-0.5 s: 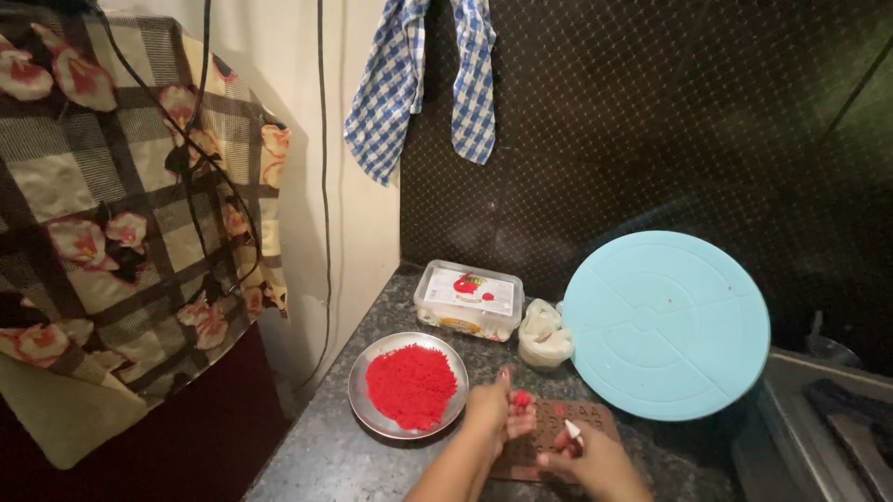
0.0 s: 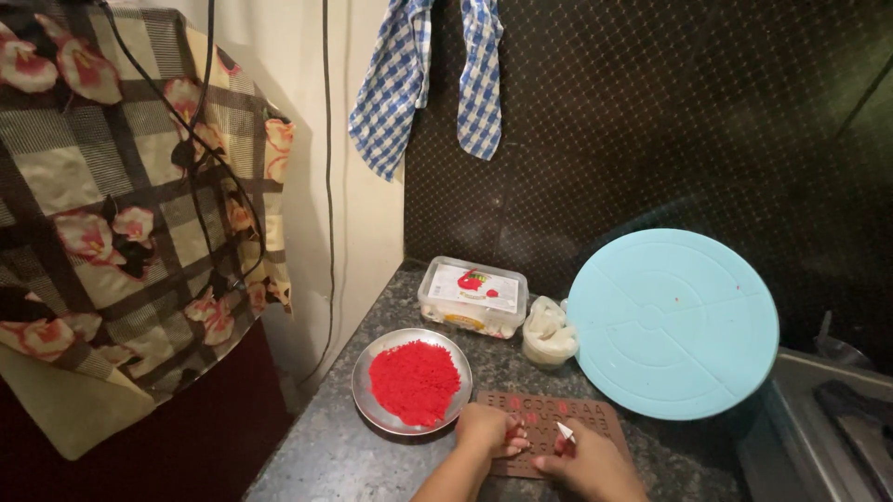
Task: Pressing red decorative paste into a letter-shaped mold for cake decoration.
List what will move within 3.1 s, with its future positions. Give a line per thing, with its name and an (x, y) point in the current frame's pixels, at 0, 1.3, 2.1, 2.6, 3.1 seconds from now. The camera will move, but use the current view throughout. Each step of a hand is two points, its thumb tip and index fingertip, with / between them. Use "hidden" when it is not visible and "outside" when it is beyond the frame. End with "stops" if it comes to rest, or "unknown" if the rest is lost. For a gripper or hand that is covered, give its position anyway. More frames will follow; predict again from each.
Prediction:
small ball of red paste: hidden (571, 347) (588, 368) hidden hidden
white-tipped modelling tool: (568, 438) (608, 362) (623, 370) (632, 394) (637, 399)
left hand: (515, 421)/(520, 425) (566, 342)/(574, 358) (587, 366)/(577, 351) (499, 374)/(503, 398) (495, 375)/(490, 396)
right hand: (543, 467)/(559, 435) (574, 364)/(573, 342) (584, 378)/(582, 363) (601, 394)/(588, 390) (600, 408)/(609, 411)

